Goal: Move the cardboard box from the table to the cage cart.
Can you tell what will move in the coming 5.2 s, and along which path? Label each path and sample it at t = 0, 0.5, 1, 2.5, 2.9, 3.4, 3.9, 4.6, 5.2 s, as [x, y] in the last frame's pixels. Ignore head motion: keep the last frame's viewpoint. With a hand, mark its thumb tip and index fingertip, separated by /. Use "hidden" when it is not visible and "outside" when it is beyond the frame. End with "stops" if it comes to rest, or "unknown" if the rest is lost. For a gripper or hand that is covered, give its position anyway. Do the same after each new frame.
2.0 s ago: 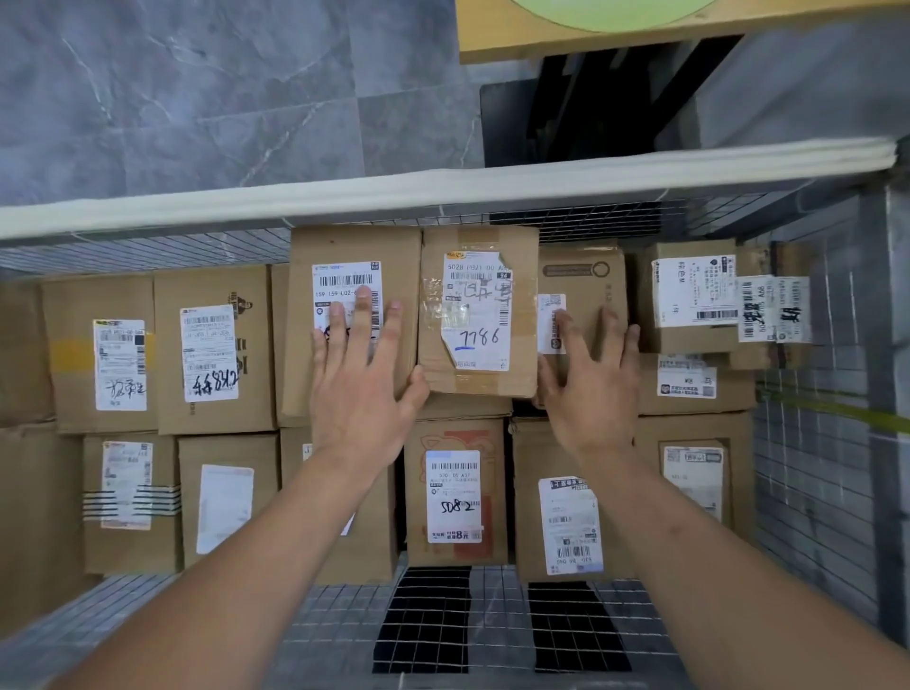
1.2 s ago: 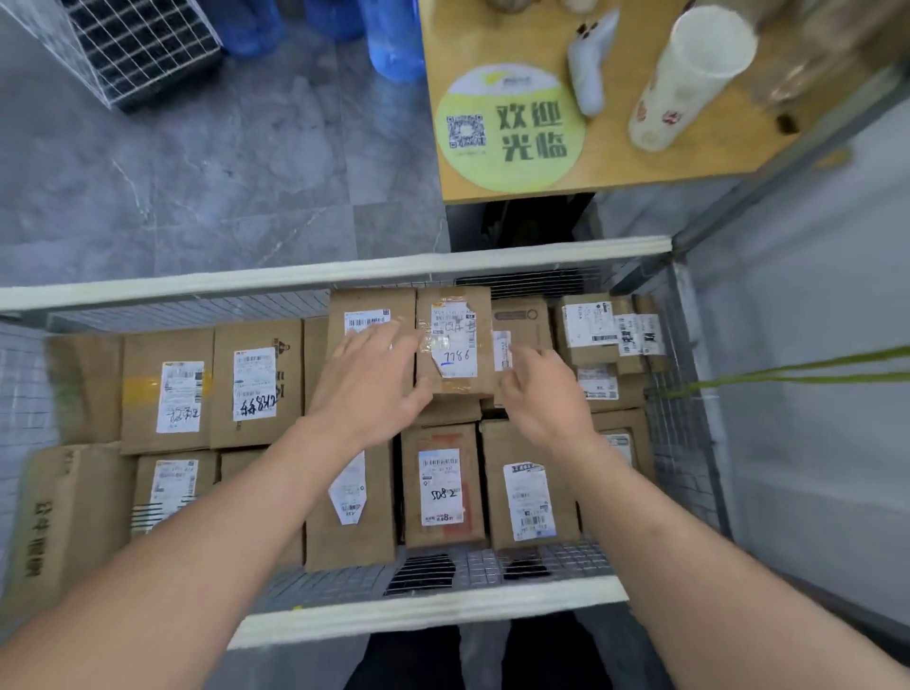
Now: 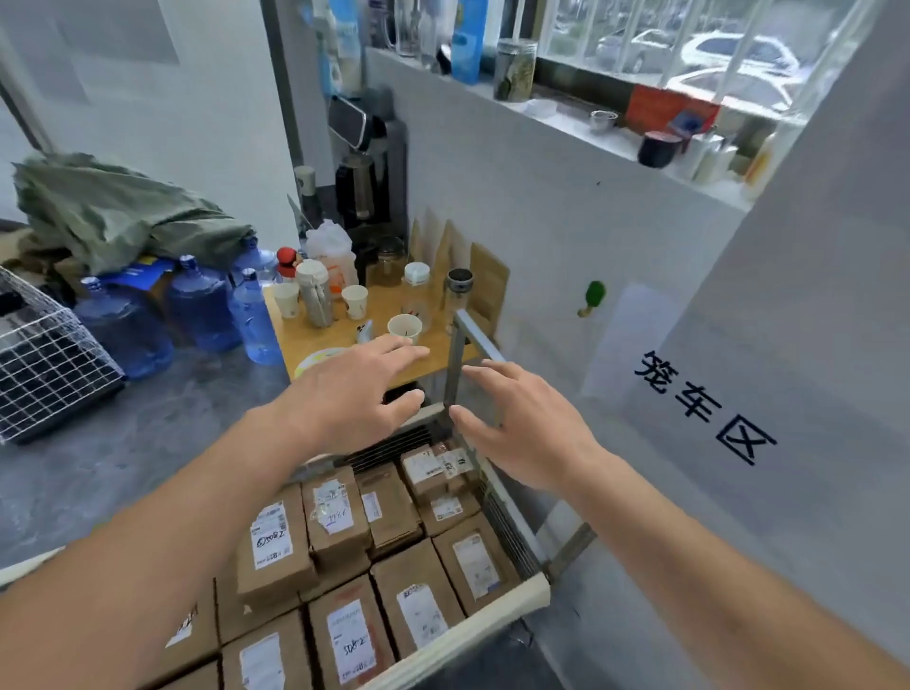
left hand: [425, 388]/[431, 341] [583, 406]/[618, 355] outside unknown
right hand: [451, 400]/[462, 369] [593, 417]/[626, 383] outside unknown

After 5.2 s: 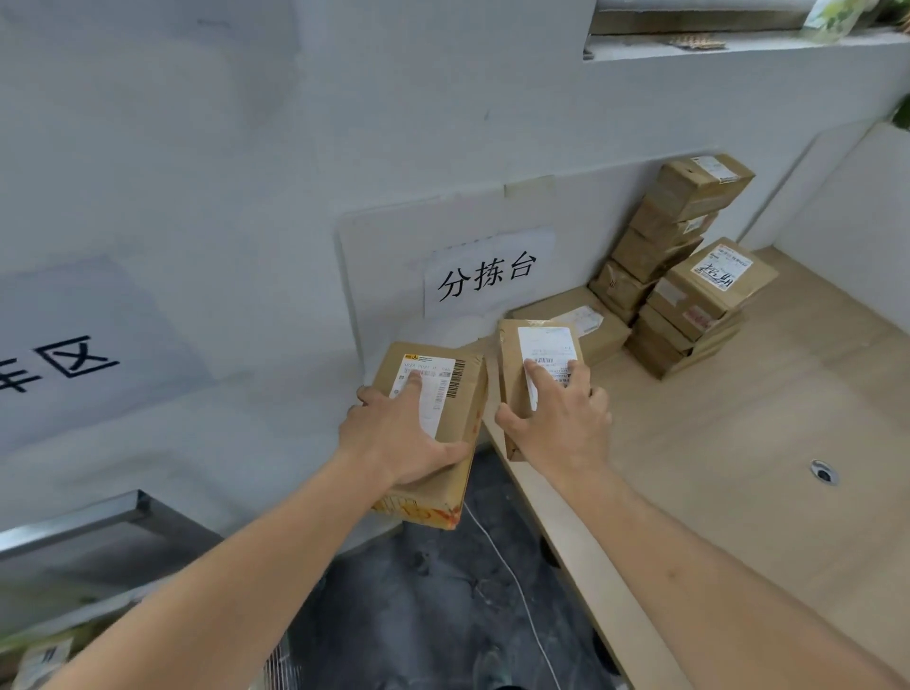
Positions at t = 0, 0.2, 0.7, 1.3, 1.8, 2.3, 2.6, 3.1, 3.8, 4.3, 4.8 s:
cardboard box with orange-printed tape: [428, 430] [408, 450] [323, 521] outside outside outside outside outside outside outside outside
small cardboard box with white label: [542, 373] [513, 388] [442, 439] [256, 631] outside outside outside outside outside outside outside
left hand: [477, 446]/[413, 368] [458, 467]/[389, 390] [399, 516]/[286, 478] outside outside unknown
right hand: [502, 402]/[533, 360] [477, 421]/[506, 376] [418, 488]/[427, 428] outside/[236, 622] outside outside outside outside outside outside unknown

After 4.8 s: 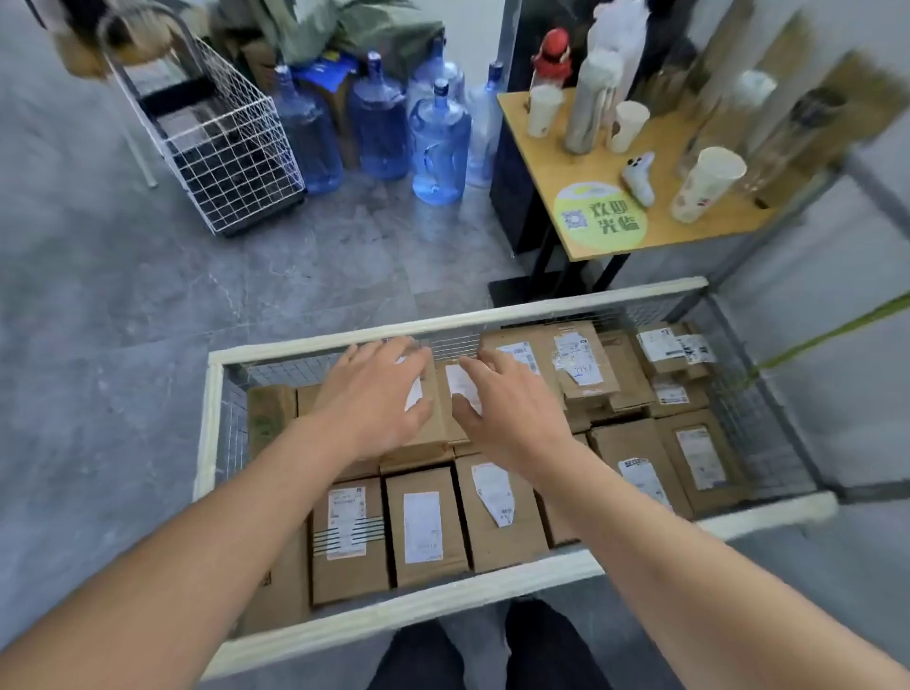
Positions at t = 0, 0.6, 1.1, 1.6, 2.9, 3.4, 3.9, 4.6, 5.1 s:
left hand: [433, 393]/[429, 342] [888, 328]/[869, 192] outside unknown
right hand: [457, 393]/[465, 359] outside unknown

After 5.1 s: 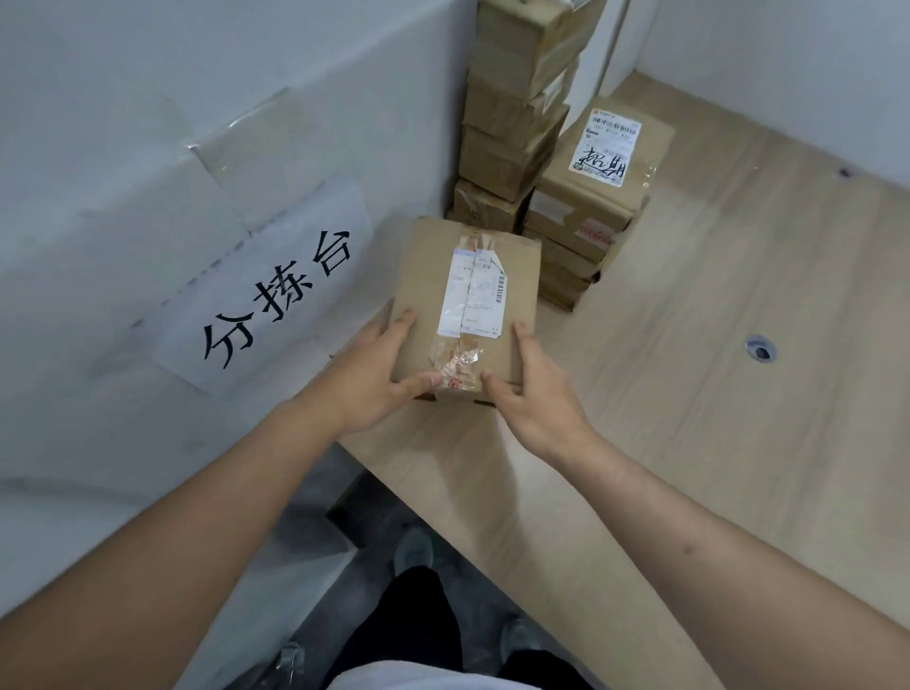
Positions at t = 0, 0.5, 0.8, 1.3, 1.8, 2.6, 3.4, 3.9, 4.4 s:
flat cardboard box with clear tape: [466, 303] [455, 330] [410, 404] [340, 628] outside outside outside outside outside
left hand: [440, 372]/[408, 303] [461, 461]/[371, 359] [449, 600]/[311, 461] outside outside outside outside outside outside
right hand: [487, 366]/[520, 315] [521, 428]/[547, 326] [497, 521]/[511, 390] outside/[445, 628] outside outside outside outside outside

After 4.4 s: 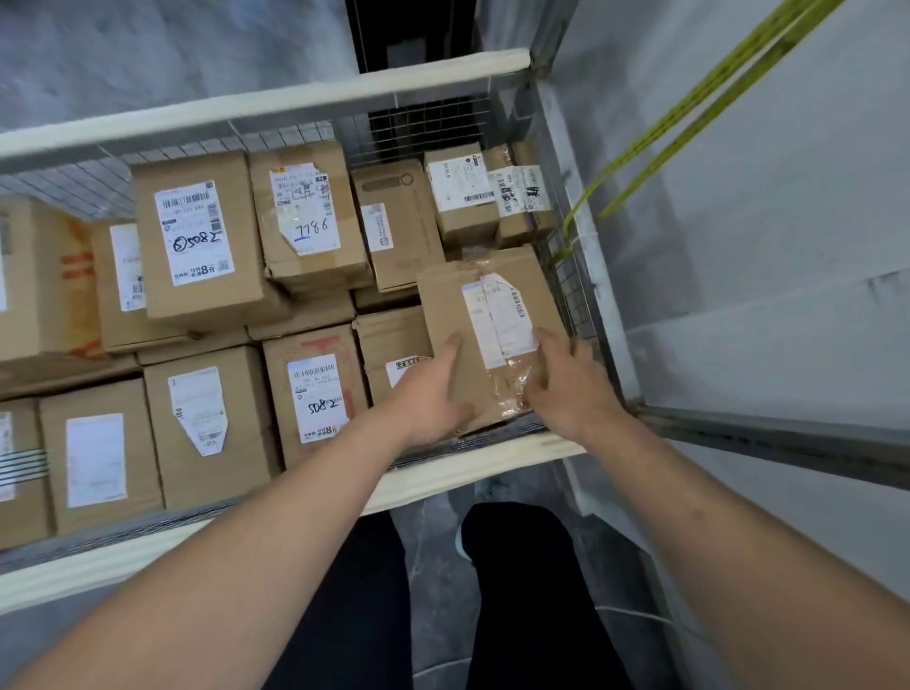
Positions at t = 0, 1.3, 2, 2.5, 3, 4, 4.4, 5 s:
flat cardboard box with clear tape: [493, 334] [512, 333] stops
left hand: [477, 412]/[455, 333] [452, 358]/[456, 317] unknown
right hand: [532, 385]/[538, 327] [488, 359]/[501, 320] unknown

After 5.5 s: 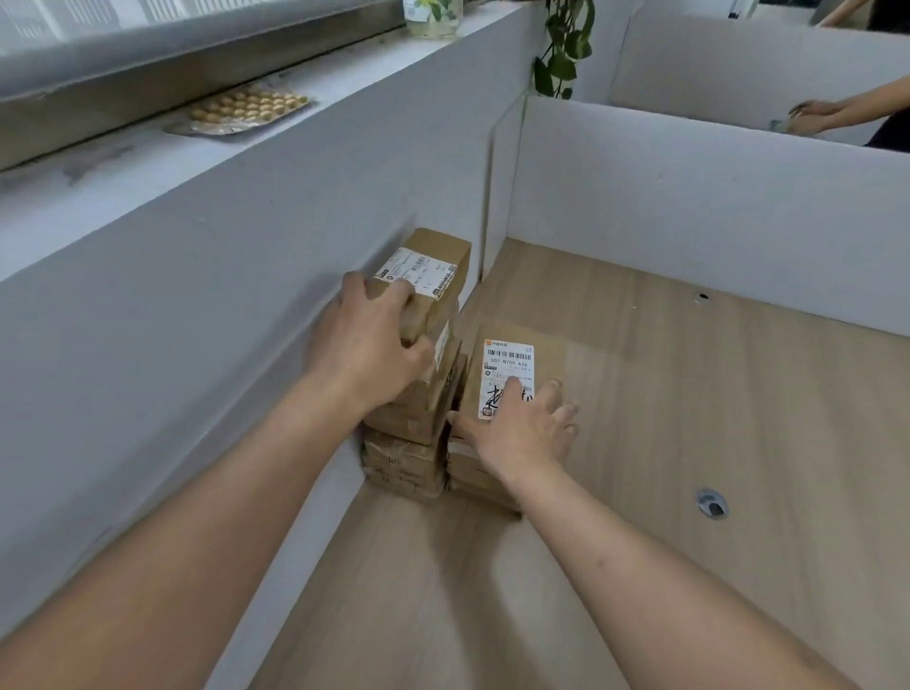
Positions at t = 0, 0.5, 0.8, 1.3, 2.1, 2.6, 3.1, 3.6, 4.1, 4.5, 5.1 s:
narrow cardboard box with barcode label: [419, 285] [424, 299] [420, 310] [404, 432] outside outside hidden hidden hidden hidden hidden
cardboard box with handwritten label: [515, 387] [513, 403] [521, 414] [592, 498] outside outside outside hidden hidden hidden hidden
left hand: [429, 338]/[407, 296] [445, 348]/[423, 307] [438, 366]/[419, 293] [460, 537]/[410, 414] outside outside unknown
right hand: [451, 412]/[514, 384] [447, 438]/[527, 383] [458, 451]/[528, 383] [520, 586]/[591, 445] outside outside unknown

